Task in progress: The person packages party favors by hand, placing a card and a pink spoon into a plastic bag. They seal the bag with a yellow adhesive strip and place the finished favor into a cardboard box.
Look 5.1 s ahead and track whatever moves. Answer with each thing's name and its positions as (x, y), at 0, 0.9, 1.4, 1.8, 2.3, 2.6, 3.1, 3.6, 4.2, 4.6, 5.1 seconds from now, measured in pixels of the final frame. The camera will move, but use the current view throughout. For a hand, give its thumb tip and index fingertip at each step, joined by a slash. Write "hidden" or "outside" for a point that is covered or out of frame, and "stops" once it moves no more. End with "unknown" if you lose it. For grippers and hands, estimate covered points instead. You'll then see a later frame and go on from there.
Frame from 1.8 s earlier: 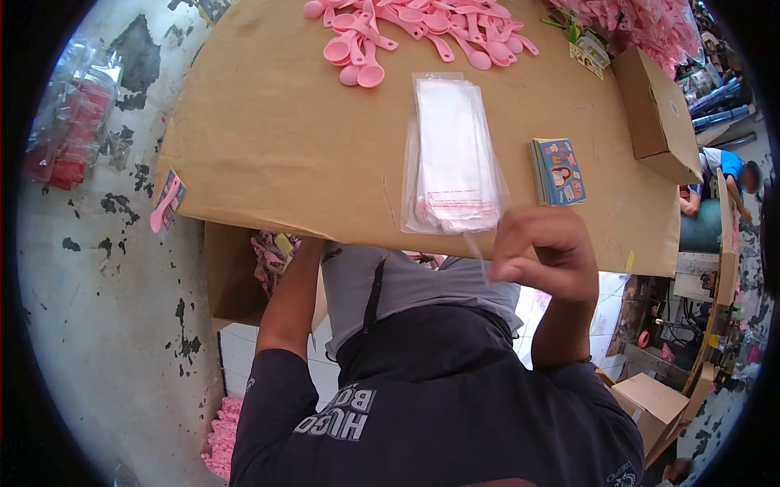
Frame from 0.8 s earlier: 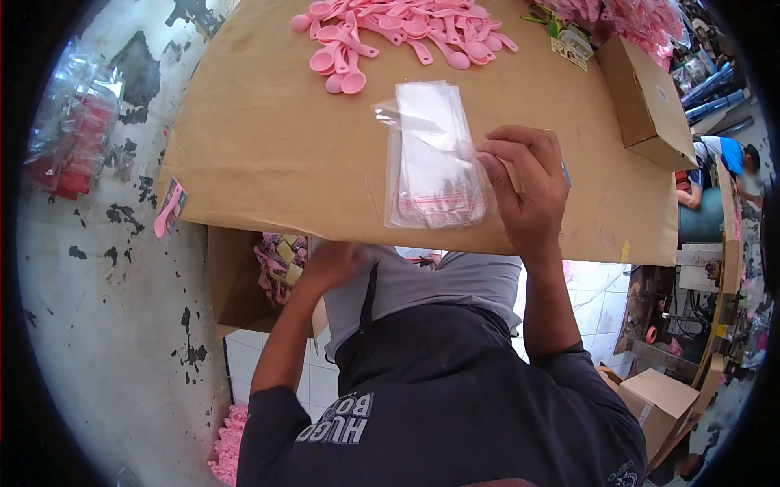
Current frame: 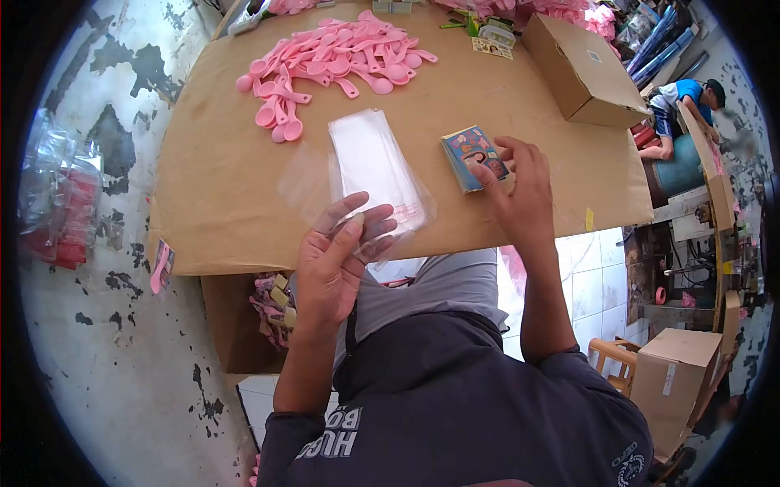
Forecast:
clear plastic bag: (341, 205) (363, 168) (362, 170) (358, 171) (328, 180) (335, 198) (276, 211) (271, 213) (266, 202) stops
blue printed card with yellow back: (475, 157) (424, 186) (404, 189) (384, 180) (361, 195) (355, 201) (312, 207) (295, 210) stops
left hand: (353, 215)/(364, 194) (351, 143)/(360, 125) (361, 154)/(371, 135) (360, 159)/(371, 141) (356, 169)/(330, 126) (339, 165)/(325, 121) (300, 183)/(306, 150) (270, 187)/(286, 170) (275, 185)/(292, 170) stops
right hand: (477, 163)/(500, 147) (454, 175)/(444, 176) (419, 184)/(414, 179) (411, 178)/(413, 175) (382, 192)/(382, 196) (379, 205)/(394, 213) (371, 221)/(371, 195) (255, 117)/(248, 96) (231, 102)/(231, 82) (258, 83)/(254, 66) (312, 21)/(322, 8)

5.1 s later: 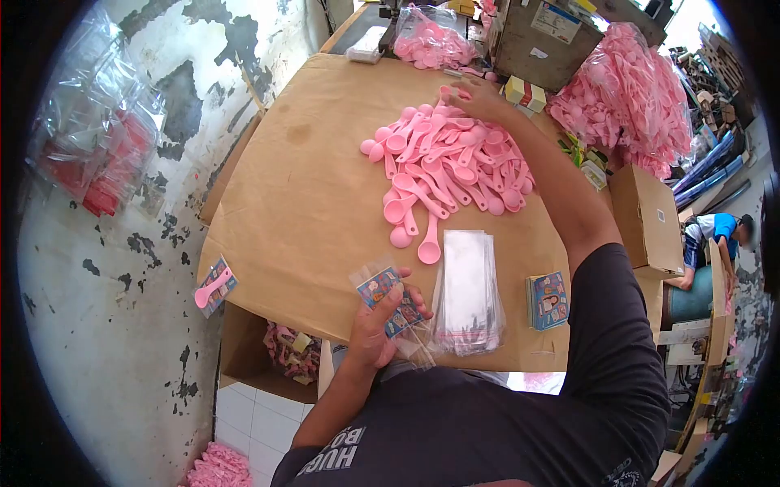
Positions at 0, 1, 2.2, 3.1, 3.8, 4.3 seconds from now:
clear plastic bag: (392, 307) (395, 308) (394, 310) (389, 314) (434, 301) (443, 310)
blue printed card with yellow back: (390, 302) (392, 303) (390, 305) (382, 308) (427, 296) (438, 305)
pink plastic spoon: hidden hidden (562, 245) (570, 260) (479, 332) (482, 329)
left hand: (395, 285)/(405, 268) (396, 285)/(404, 265) (394, 286)/(401, 265) (376, 289)/(387, 267) (414, 278)/(427, 244) (426, 292)/(441, 254)
right hand: (444, 95)/(454, 80) (523, 158)/(515, 142) (564, 245)/(567, 219) (585, 278)/(583, 269) (509, 345)/(504, 335) (512, 345)/(506, 334)

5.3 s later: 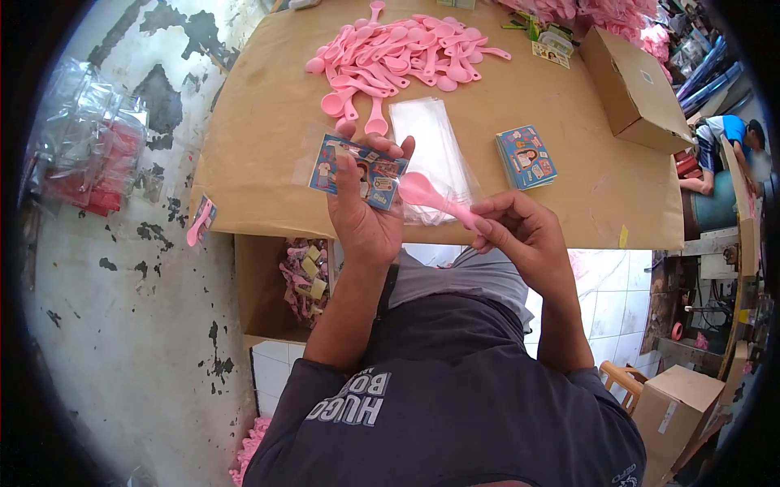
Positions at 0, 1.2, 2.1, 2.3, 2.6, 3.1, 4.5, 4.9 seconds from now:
clear plastic bag: (368, 177) (398, 210) (412, 204) (411, 203) (424, 199) (422, 201) (427, 214) (450, 233)
blue printed card with yellow back: (358, 172) (387, 204) (398, 195) (401, 197) (418, 194) (415, 196) (419, 205) (443, 218)
pink plastic spoon: (439, 201) (453, 226) (425, 211) (415, 209) (416, 190) (415, 192) (420, 198) (444, 209)
left hand: (333, 154)/(347, 120) (368, 184)/(383, 151) (407, 186)/(414, 154) (406, 185)/(416, 157) (432, 185)/(447, 163) (436, 190)/(449, 169) (421, 176)/(455, 165) (438, 191)/(480, 185)
right hand: (483, 220)/(477, 209) (503, 237)/(500, 229) (469, 230)/(472, 216) (464, 237)/(463, 217) (465, 223)/(477, 204) (461, 233)/(483, 207) (484, 261)/(488, 251) (468, 231)/(449, 218)

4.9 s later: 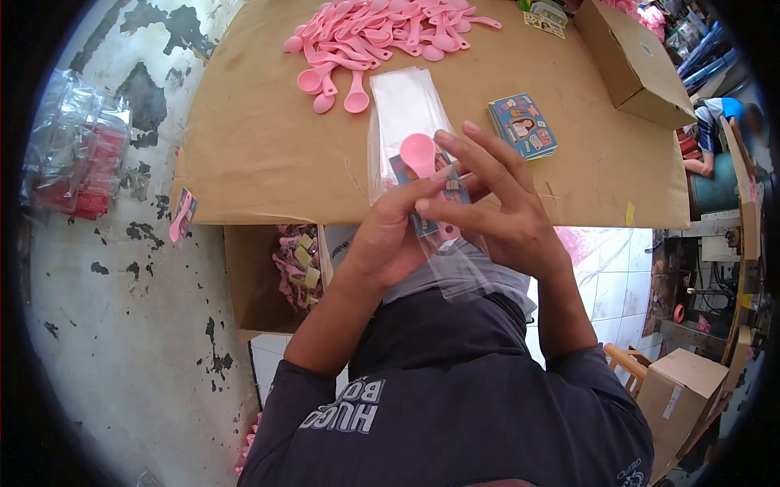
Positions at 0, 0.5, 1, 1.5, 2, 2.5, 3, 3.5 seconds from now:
clear plastic bag: (439, 209) (460, 193) (448, 201) (460, 220) (449, 218) (461, 217) (433, 212) (438, 216)
blue printed card with yellow back: (430, 192) (457, 214) (441, 224) (452, 242) (440, 237) (453, 239) (430, 226) (438, 222)
pink plastic spoon: (430, 183) (467, 191) (452, 197) (452, 206) (452, 215) (465, 219) (439, 199) (439, 200)
left hand: (422, 162)/(472, 155) (457, 185)/(461, 142) (452, 186)/(449, 152) (465, 214)/(459, 152) (450, 205)/(440, 153) (465, 208)/(459, 150) (429, 191)/(432, 165) (413, 190)/(419, 170)
right hand: (460, 207)/(436, 192) (465, 197)/(487, 123) (485, 177)/(496, 139) (485, 161)/(488, 142) (559, 132)/(565, 119) (488, 162)/(491, 145) (568, 164)/(570, 165) (460, 185)/(452, 175)

